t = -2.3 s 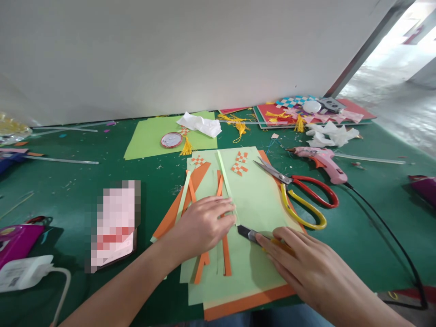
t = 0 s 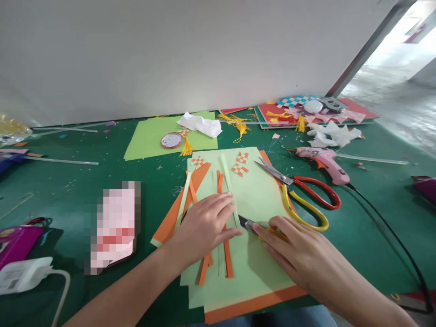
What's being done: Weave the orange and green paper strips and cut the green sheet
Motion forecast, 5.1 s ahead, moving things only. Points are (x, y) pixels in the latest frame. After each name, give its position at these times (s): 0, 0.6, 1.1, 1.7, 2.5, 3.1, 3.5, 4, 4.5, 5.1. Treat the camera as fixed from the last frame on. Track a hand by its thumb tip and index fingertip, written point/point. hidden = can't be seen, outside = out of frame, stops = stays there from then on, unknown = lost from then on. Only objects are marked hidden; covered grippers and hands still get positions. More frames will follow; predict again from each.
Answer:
yellow utility knife: (274, 234) (269, 221) (271, 228) (272, 232) (280, 226) (289, 249) (290, 249) stops
light green paper strip: (230, 192) (230, 192) (231, 197) (233, 204) stops
left hand: (245, 233)/(237, 207) (244, 233)/(237, 208) (245, 235)/(239, 216) (245, 238)/(234, 212) (237, 221)/(234, 211) (228, 214)/(234, 212) stops
right hand: (271, 242)/(253, 227) (265, 227)/(252, 214) (269, 234)/(253, 218) (270, 239)/(254, 222) (284, 234)/(264, 224) (295, 256)/(266, 250) (297, 258)/(269, 250) (300, 260)/(272, 253) stops

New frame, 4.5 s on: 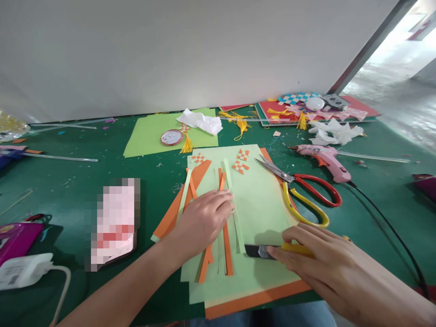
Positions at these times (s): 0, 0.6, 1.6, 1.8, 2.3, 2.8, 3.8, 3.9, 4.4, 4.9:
yellow utility knife: (290, 251) (291, 249) (270, 219) (271, 221) (269, 216) (268, 214) (272, 220) (272, 222) (272, 223) (271, 219)
light green paper strip: (234, 204) (234, 204) (234, 204) (234, 204) (234, 204) (233, 204) (237, 212) stops
left hand: (228, 211)/(235, 209) (227, 211)/(235, 209) (224, 211)/(235, 206) (224, 211)/(234, 208) (225, 211)/(233, 209) (227, 212)/(235, 210) (243, 227)/(233, 201) (244, 228)/(234, 198) (242, 229)/(236, 197) (242, 224)/(236, 200)
right hand: (298, 257)/(268, 252) (298, 257)/(269, 251) (265, 225)/(251, 214) (265, 226)/(252, 214) (262, 220)/(250, 209) (261, 219)/(250, 207) (267, 227)/(252, 214) (269, 228)/(253, 215) (269, 231)/(254, 217) (265, 226)/(252, 214)

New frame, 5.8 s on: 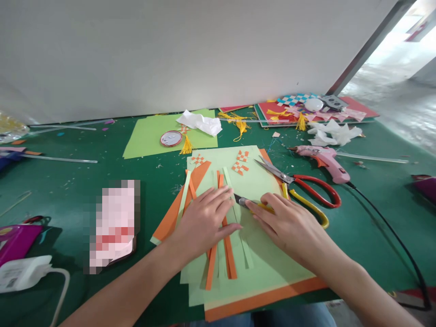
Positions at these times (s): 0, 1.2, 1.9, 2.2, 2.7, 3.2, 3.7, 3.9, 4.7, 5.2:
yellow utility knife: (266, 210) (266, 207) (266, 211) (264, 205) (262, 198) (265, 194) (267, 201) stops
light green paper strip: (237, 215) (240, 227) (243, 242) (242, 242) (242, 241) (241, 241) (238, 242) (229, 226) (228, 211) (227, 212)
light green paper strip: (181, 213) (181, 213) (181, 213) (181, 213) (181, 213) (181, 213) (176, 228) (177, 229) (179, 224) (185, 222)
orange paper strip: (200, 216) (200, 216) (200, 216) (200, 216) (200, 216) (200, 216) (198, 219) (199, 219) (204, 220) (208, 225)
orange paper strip: (216, 228) (216, 228) (216, 228) (216, 228) (216, 228) (216, 228) (216, 228) (216, 228) (220, 242) (227, 248)
left hand: (242, 228)/(236, 202) (245, 231)/(236, 198) (244, 231)/(234, 199) (243, 229)/(235, 198) (245, 230)/(235, 199) (245, 231)/(234, 200) (203, 185)/(204, 184) (203, 187)/(201, 192) (200, 189)/(200, 187) (211, 194)/(211, 194)
right hand: (259, 215)/(249, 202) (258, 213)/(248, 201) (259, 218)/(248, 205) (256, 210)/(246, 198) (255, 203)/(244, 191) (257, 195)/(247, 183) (243, 255)/(232, 238) (235, 239)/(225, 222) (226, 245)/(225, 246) (235, 255)/(231, 251)

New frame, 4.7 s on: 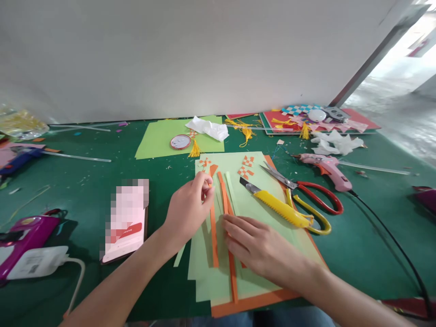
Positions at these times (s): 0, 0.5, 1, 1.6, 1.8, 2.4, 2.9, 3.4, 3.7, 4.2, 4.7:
yellow utility knife: (274, 203) (274, 203) (274, 203) (274, 203) (274, 203) (274, 203) (274, 202) (284, 206) (294, 221) (288, 251) (286, 248)
light green paper strip: (236, 211) (237, 211) (237, 211) (235, 218) (233, 218) (229, 219) (233, 224) stops
orange paper strip: (230, 238) (237, 242) (248, 232) (251, 224) (243, 220) (242, 217) (241, 214) (235, 200) (234, 193) stops
left hand: (209, 189)/(210, 188) (219, 195)/(220, 194) (211, 196)/(216, 193) (233, 214)/(235, 214) (231, 211)/(237, 203) (242, 226)/(235, 228) (245, 233)/(244, 217) (240, 222)/(244, 210) (240, 225)/(243, 221) (241, 218)/(242, 215) (241, 220)/(242, 214)
right hand: (233, 243)/(232, 244) (243, 251)/(238, 248) (247, 234)/(248, 237) (247, 221)/(252, 229) (245, 218)/(244, 221) (246, 217)/(238, 211) (268, 204)/(264, 192) (284, 211)/(275, 195) (297, 229)/(280, 212) (292, 265)/(268, 245) (290, 263)/(268, 246)

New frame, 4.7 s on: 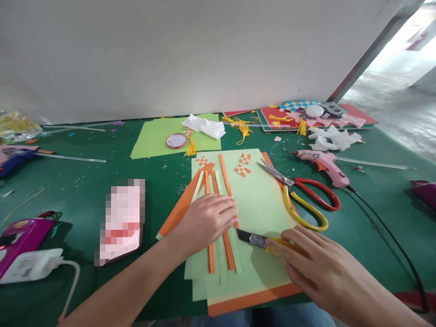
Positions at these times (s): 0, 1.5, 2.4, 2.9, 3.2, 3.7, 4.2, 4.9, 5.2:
yellow utility knife: (281, 247) (277, 255) (278, 251) (278, 250) (277, 249) (277, 248) (276, 246) (279, 237) (283, 245)
left hand: (237, 219)/(238, 213) (235, 219)/(235, 219) (236, 219)/(234, 220) (237, 223)/(233, 220) (237, 222)/(234, 220) (235, 223)/(234, 220) (234, 220)/(233, 221) (239, 230)/(236, 218) (238, 222)/(235, 218)
right hand: (287, 261)/(264, 244) (280, 267)/(263, 257) (280, 261)/(264, 250) (280, 262)/(264, 250) (280, 262)/(265, 251) (280, 260)/(262, 246) (280, 259)/(260, 242) (284, 250)/(267, 236) (288, 259)/(272, 247)

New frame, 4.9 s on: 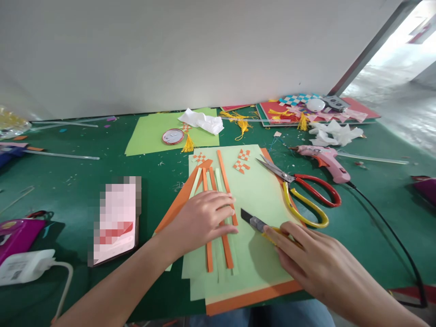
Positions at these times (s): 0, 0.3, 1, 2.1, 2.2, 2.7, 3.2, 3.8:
yellow utility knife: (279, 235) (283, 243) (274, 238) (269, 232) (268, 230) (269, 226) stops
left hand: (238, 229)/(234, 216) (236, 220)/(234, 215) (233, 220)/(236, 214) (234, 224)/(237, 213) (234, 224)/(236, 213) (233, 215)/(235, 206) (232, 218)/(233, 207) (231, 223)/(235, 208)
right hand: (284, 248)/(266, 234) (288, 257)/(272, 245) (278, 250)/(260, 239) (270, 241)/(256, 227) (268, 239)/(254, 224) (267, 235)/(254, 221) (267, 233)/(254, 219) (273, 233)/(259, 221)

